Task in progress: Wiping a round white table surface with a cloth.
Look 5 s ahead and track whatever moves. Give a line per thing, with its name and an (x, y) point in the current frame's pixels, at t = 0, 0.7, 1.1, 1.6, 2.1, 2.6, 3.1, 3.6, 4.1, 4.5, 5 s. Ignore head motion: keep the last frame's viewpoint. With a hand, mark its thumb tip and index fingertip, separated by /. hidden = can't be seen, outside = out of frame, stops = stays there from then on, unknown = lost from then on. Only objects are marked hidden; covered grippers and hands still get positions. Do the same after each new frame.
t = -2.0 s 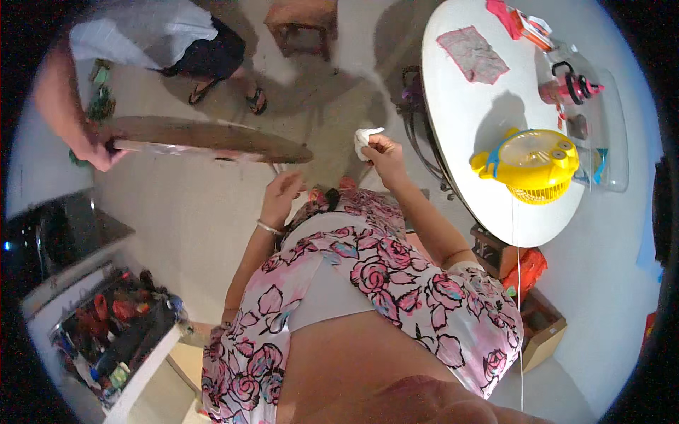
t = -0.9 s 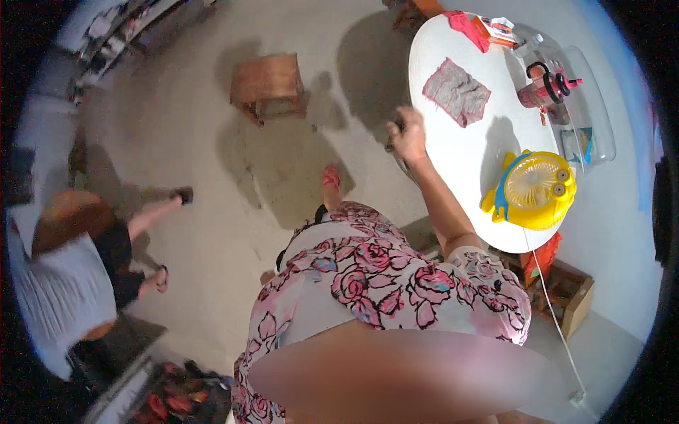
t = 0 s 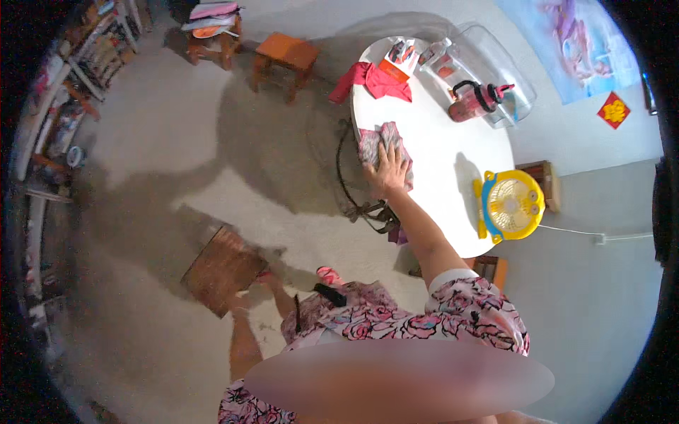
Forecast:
grey cloth with pink trim: (385, 154) (329, 105) (360, 87) (392, 93) (414, 92) (507, 133) (538, 189) (542, 209) (531, 168) (523, 176) (538, 217)
crumpled white tissue: (301, 322) (265, 252) (248, 212) (302, 163) (272, 176) (426, 135) (452, 151) stops
dark brown wooden stool: (224, 271) (231, 258) (263, 223) (326, 172) (300, 165) (366, 151) stops
left hand: (249, 292)/(241, 288) (223, 249)/(217, 244) (264, 225)/(256, 220) (316, 166)/(306, 168) (278, 167)/(267, 170) (436, 137)/(426, 140) (453, 153)/(453, 149) (454, 154)/(451, 150) stops
right hand: (367, 166)/(383, 145) (349, 148)/(368, 128) (356, 139)/(371, 119) (375, 147)/(390, 127) (375, 131)/(389, 113) (463, 127)/(466, 119) (498, 177)/(502, 169) (492, 210)/(502, 195) (489, 159)/(494, 152) (479, 170)/(482, 156) (491, 212)/(499, 200)

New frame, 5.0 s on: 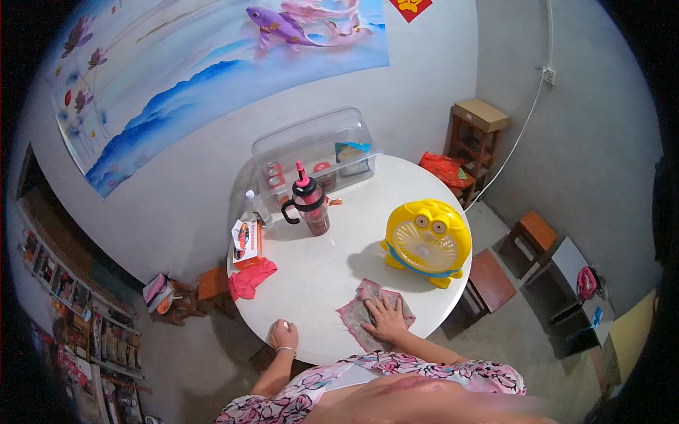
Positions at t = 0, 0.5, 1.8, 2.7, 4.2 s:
grey cloth with pink trim: (376, 315) (384, 315) hidden (362, 308) (365, 287)

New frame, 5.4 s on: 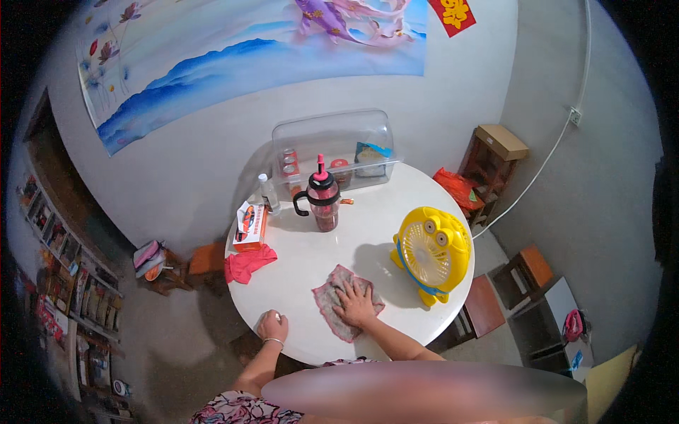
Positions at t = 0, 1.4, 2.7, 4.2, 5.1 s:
grey cloth with pink trim: (347, 302) (312, 317) (361, 325) (375, 327) (364, 267)
right hand: (335, 309)/(338, 290) (300, 329)/(297, 307) (349, 336)/(353, 316) (362, 337)/(369, 318) (350, 269)/(359, 253)

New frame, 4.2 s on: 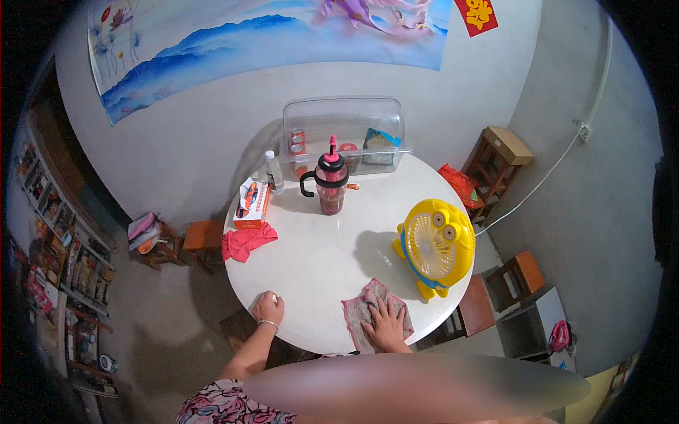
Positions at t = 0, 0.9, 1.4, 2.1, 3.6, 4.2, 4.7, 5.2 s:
grey cloth with pink trim: (377, 316) (369, 255) (374, 269) (381, 312) hidden (360, 257) (361, 276) (376, 298)
right hand: (364, 325)/(371, 306) (356, 254)/(366, 239) (360, 270)/(370, 255) (368, 314)/(377, 297) unknown

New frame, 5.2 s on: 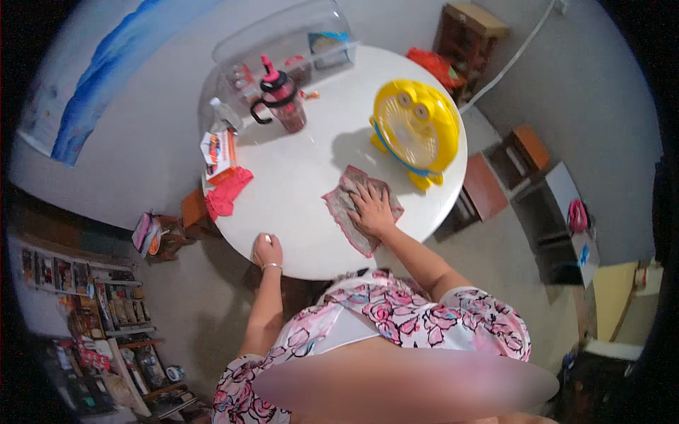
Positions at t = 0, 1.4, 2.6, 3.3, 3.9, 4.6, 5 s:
grey cloth with pink trim: (362, 209) (420, 214) (409, 48) (457, 91) (459, 102) (445, 142) (408, 145)
crumpled white tissue: (268, 238) (435, 131) (433, 14) (427, 14) (425, 17) (403, 221) (376, 233)
yellow cartoon desk fan: (416, 130) (433, 134) (409, 52) (407, 49) (410, 63) stops
left hand: (272, 236)/(269, 239) (424, 126)/(445, 98) (437, 23)/(422, 9) (433, 19)/(421, 8) (430, 20)/(417, 4) (409, 220)/(400, 222) (382, 233)/(374, 235)
right hand: (352, 213)/(354, 193) (421, 232)/(408, 215) (406, 50)/(400, 43) (464, 98)/(451, 87) (464, 112)/(450, 101) (447, 155)/(433, 139) (406, 157)/(392, 141)

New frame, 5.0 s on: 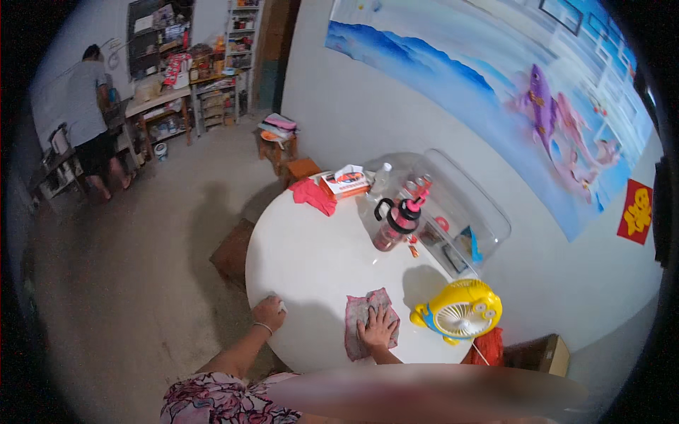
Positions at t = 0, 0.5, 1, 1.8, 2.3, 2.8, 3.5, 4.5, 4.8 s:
grey cloth with pink trim: (371, 322) (380, 277) (370, 345) (338, 356) (343, 334) (373, 328) (388, 353) (381, 356) (389, 345)
crumpled white tissue: (281, 305) (296, 305) (289, 305) (286, 316) (284, 318) (289, 316) (295, 314) stops
left hand: (282, 311)/(279, 304) (296, 308)/(292, 302) (289, 310)/(286, 303) (289, 323)/(283, 315) (288, 326)/(283, 319) (285, 325)/(279, 318) (296, 320)/(291, 313) (297, 318)/(292, 311) (296, 313)/(292, 307)
right hand: (359, 322)/(372, 308) (369, 276)/(381, 263) (360, 352)/(366, 335) (329, 365)/(334, 345) (336, 338)/(343, 319) (367, 327)/(379, 312) (369, 364)/(383, 343) (364, 368)/(372, 347) (374, 350)/(385, 332)

